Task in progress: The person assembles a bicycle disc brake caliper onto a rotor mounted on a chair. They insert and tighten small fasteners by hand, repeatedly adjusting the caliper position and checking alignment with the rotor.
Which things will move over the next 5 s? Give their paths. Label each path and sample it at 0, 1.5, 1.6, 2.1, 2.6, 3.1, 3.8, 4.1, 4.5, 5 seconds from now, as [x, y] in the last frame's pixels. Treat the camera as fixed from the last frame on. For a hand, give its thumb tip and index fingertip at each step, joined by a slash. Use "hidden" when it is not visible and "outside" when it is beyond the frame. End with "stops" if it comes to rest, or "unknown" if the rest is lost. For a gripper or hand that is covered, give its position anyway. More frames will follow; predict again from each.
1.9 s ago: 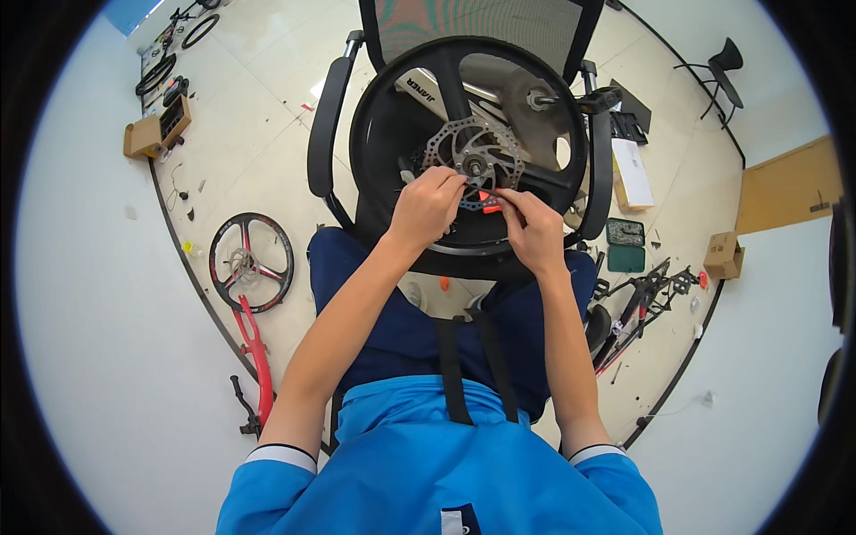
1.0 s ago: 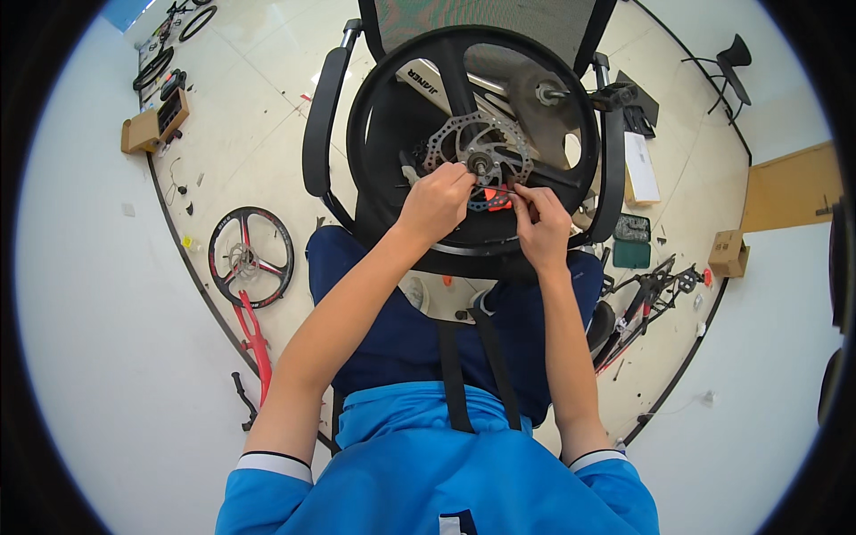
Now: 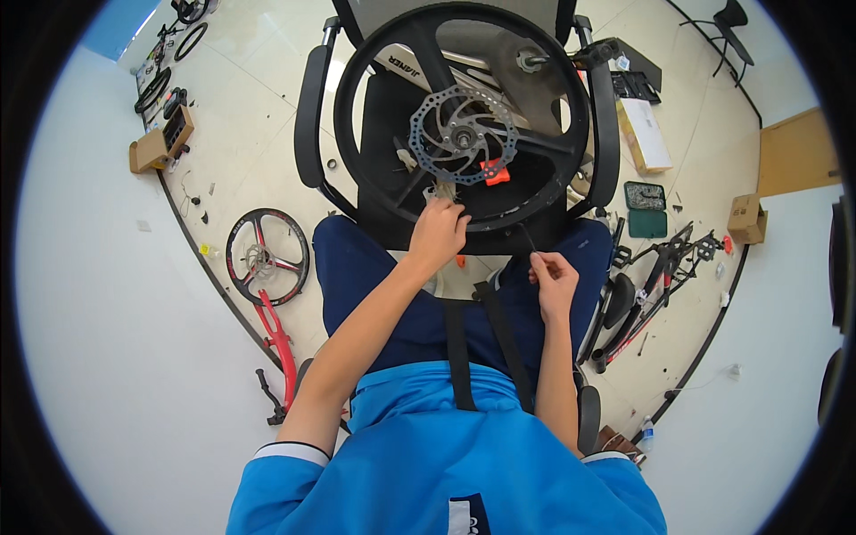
black L-shaped hex key: [531, 242] [530, 225] [541, 215] [532, 175] [523, 184] [500, 196] [493, 180] stops
small rotor bolt: hidden hidden [483, 226] [490, 177] [491, 177] [482, 161] stops
left hand: [468, 221]/[461, 209] [477, 213]/[477, 205] [481, 228]/[479, 219] [484, 181]/[488, 176] [478, 174]/[489, 170] [471, 152]/[482, 156] [469, 149]/[482, 154] [468, 148]/[483, 152] [470, 150]/[482, 152] [475, 153]/[480, 155]
right hand: [529, 251]/[528, 252] [535, 233]/[530, 235] [540, 228]/[532, 227] [516, 195]/[512, 191] [509, 182]/[510, 178] [487, 181]/[490, 170] [483, 171]/[484, 163] stops

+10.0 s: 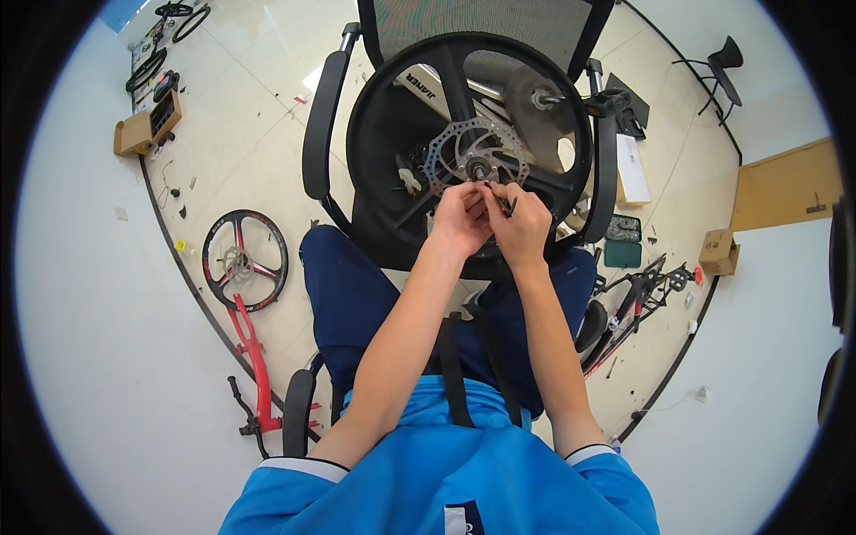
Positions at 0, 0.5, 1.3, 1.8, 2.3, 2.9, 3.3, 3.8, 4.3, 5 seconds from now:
right hand: [485, 192]/[497, 194] [487, 195]/[492, 188] [490, 198]/[492, 185] [493, 195]/[500, 186] [490, 201]/[495, 192] [487, 196]/[484, 186] [487, 196]/[487, 188] [505, 211]/[503, 206] [505, 232]/[502, 228] [520, 205]/[516, 205]

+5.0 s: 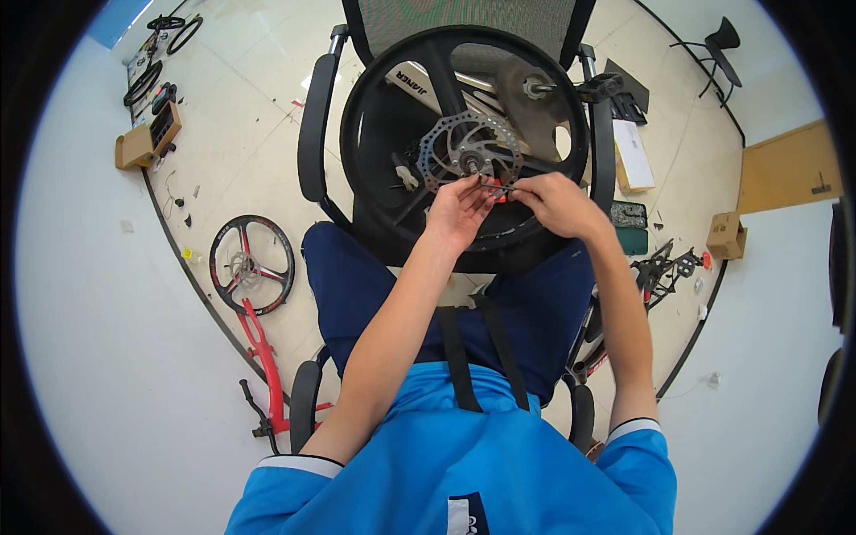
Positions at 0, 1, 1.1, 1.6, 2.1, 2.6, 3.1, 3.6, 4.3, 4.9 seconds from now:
black L-shaped hex key: [500, 187] [505, 164] [506, 165] [498, 157] [493, 154] [482, 156] [505, 162] [494, 191] [509, 228] [501, 186]
right hand: [518, 196]/[515, 196] [521, 166]/[515, 163] [521, 168]/[515, 163] [511, 159]/[505, 154] [507, 160]/[502, 150] [495, 163]/[493, 151] [503, 169]/[510, 163] [504, 199]/[503, 198] [521, 206]/[512, 210] [482, 179]/[487, 176]

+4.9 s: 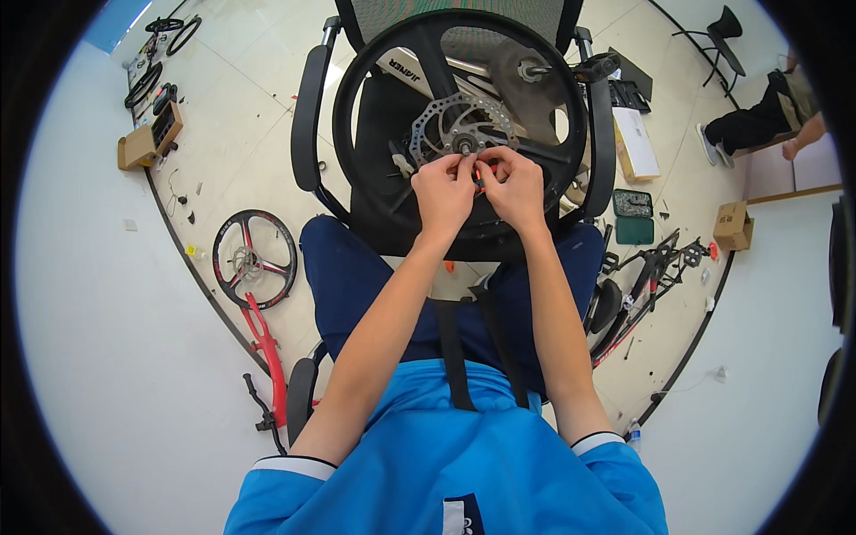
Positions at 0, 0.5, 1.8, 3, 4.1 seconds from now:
black L-shaped hex key: [498, 171] hidden [520, 184] [500, 182] [504, 166]
right hand: [478, 164]/[483, 161] [474, 167]/[482, 164] [514, 192]/[505, 196] [487, 178]/[487, 167] [485, 165]/[490, 154]

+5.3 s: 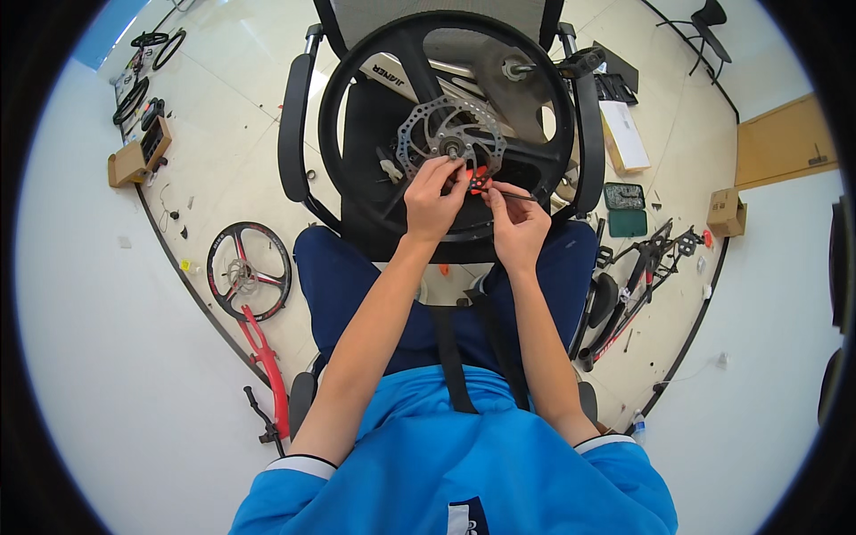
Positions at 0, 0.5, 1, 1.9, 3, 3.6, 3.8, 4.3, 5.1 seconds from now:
black L-shaped hex key: [512, 195] [506, 195] [508, 170] [504, 167] [511, 174] [516, 173] [517, 174] [492, 166] [482, 183]
right hand: [492, 192]/[492, 183] [487, 195]/[485, 188] [488, 171]/[486, 164] [484, 166]/[482, 158] [493, 170]/[491, 162] [495, 172]/[495, 164] [496, 173]/[493, 165] [478, 167]/[476, 155] [466, 175]/[474, 170]

